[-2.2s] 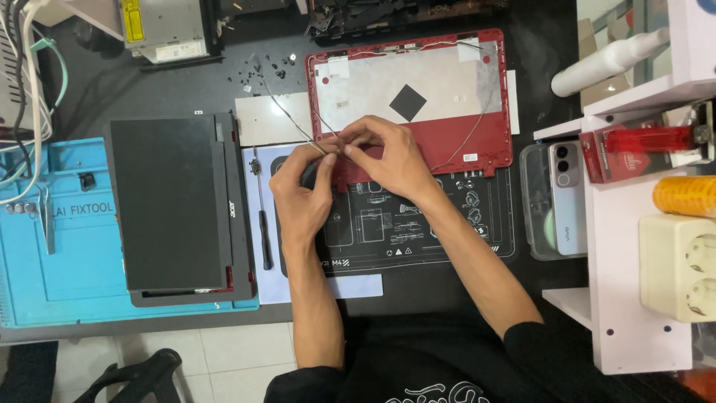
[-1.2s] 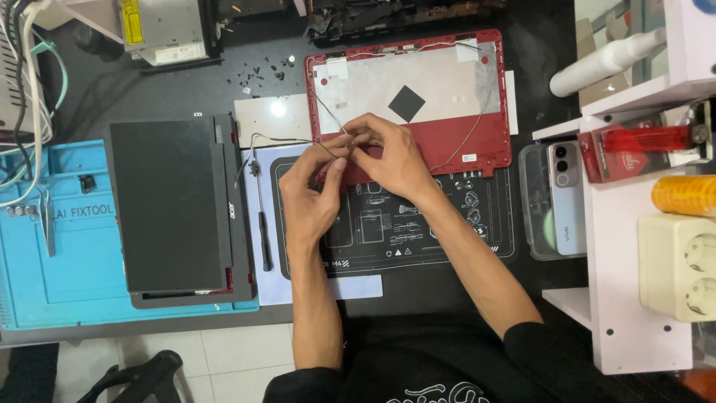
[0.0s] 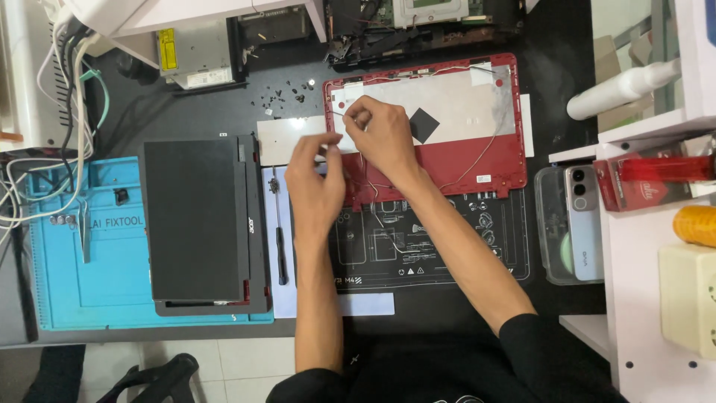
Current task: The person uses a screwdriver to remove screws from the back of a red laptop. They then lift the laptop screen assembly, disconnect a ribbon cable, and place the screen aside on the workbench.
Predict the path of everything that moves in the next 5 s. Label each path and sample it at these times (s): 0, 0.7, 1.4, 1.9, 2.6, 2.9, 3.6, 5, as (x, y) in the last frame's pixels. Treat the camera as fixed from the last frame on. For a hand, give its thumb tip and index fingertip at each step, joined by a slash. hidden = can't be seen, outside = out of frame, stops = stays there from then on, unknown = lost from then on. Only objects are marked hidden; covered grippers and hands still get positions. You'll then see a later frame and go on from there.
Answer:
white antenna wire: (364, 168) (362, 160) (361, 144) (368, 116) (352, 157) (349, 151) (348, 143) (370, 176)
left hand: (331, 148)/(336, 137) (302, 88)/(311, 81) (307, 87)/(315, 80) (327, 84)/(321, 87) (326, 89)/(321, 91) (326, 86)/(321, 84) (346, 76)/(342, 75) (397, 87)/(392, 86)
right hand: (346, 119)/(350, 117) (349, 106)/(356, 105) (359, 96)/(367, 98) (353, 99)/(357, 105) (336, 135)/(340, 132) (341, 130)/(343, 127) (381, 100)/(378, 80) (452, 73)/(453, 54)

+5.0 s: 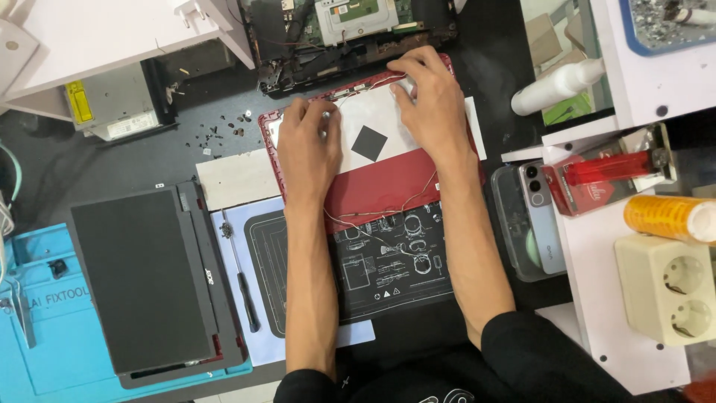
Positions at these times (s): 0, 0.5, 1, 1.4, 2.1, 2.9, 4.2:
white antenna wire: (327, 210) (323, 205) (324, 205) (323, 204) (338, 106) (319, 127) (310, 114)
left hand: (337, 114)/(332, 113) (337, 113)/(332, 111) (338, 112)/(334, 110) (337, 112)/(333, 109) (333, 116)/(327, 116) (313, 135)/(308, 134) (343, 99)/(343, 101)
right hand: (392, 89)/(389, 69) (430, 78)/(434, 69) (423, 80)/(424, 78) (423, 74)/(426, 73) (416, 77)/(422, 79) (411, 82)/(419, 81) (387, 96)/(387, 78)

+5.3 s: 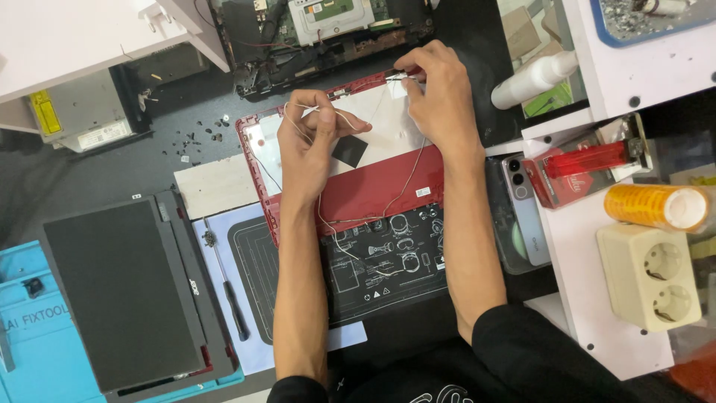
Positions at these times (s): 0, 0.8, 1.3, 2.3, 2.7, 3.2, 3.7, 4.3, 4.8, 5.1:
white antenna wire: (302, 125) (348, 136) (353, 140) (357, 136) (358, 139) (360, 140) (360, 140) (365, 149) (318, 190) (307, 186)
gray display and webcam cable: (417, 162) (432, 159) (430, 161) (421, 158) (422, 158) (425, 159) (427, 160) (430, 163) (424, 166) (416, 172)
left hand: (329, 108)/(329, 108) (377, 145)/(371, 139) (384, 138)/(383, 141) (387, 138)/(382, 138) (390, 141)/(383, 141) (392, 143)/(383, 141) (392, 145)/(382, 142) (393, 154)/(385, 145) (317, 105)/(317, 109) (325, 119)/(311, 105)
right hand: (404, 81)/(400, 67) (411, 82)/(412, 75) (400, 76)/(404, 77) (388, 84)/(391, 82) (384, 91)/(387, 85) (380, 98)/(382, 91) (382, 108)/(383, 103) (385, 122)/(382, 118) (373, 135)/(371, 129) (360, 151)/(356, 141)

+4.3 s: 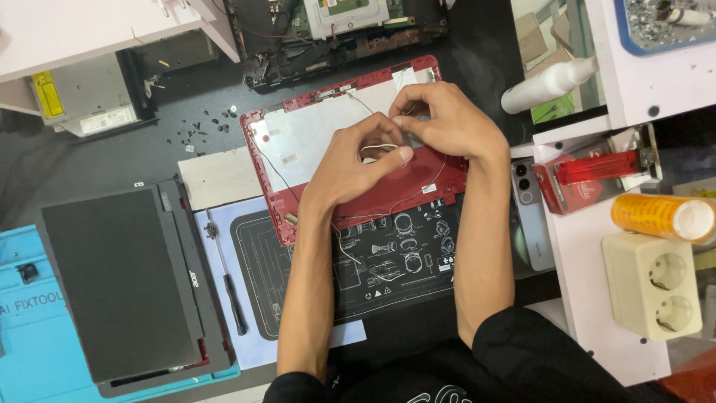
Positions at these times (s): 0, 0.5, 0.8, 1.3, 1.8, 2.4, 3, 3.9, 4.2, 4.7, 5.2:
white antenna wire: (378, 147) (329, 186) (318, 182) (294, 141) (282, 147) (263, 151) (228, 143) (258, 135) (272, 151) (253, 167) (260, 174)
black antenna wire: (282, 178) (282, 178) (282, 178) (282, 178) (282, 178) (282, 178) (282, 178) (312, 179) (317, 192) stops
gray display and webcam cable: (444, 163) (439, 166) (431, 172) (426, 176) (423, 182) (433, 180) (401, 207) (438, 172) (443, 165) (447, 149) (447, 149)
left hand: (407, 153)/(398, 143) (332, 100)/(332, 104) (340, 115)/(326, 100) (323, 103)/(317, 95) (325, 113)/(320, 104) (265, 106)/(278, 102) (147, 177)/(201, 114) (216, 135)/(256, 117) (242, 139)/(274, 133) (195, 124)/(235, 123) (219, 128)/(234, 146)
right hand: (399, 121)/(396, 116) (387, 133)/(385, 127) (373, 149)/(369, 139) (365, 160)/(360, 151) (358, 178)/(353, 172) (354, 166)/(350, 155) (308, 176)/(317, 155) (395, 139)/(388, 129) (398, 126)/(390, 100) (430, 109)/(440, 72) (440, 104)/(447, 66)

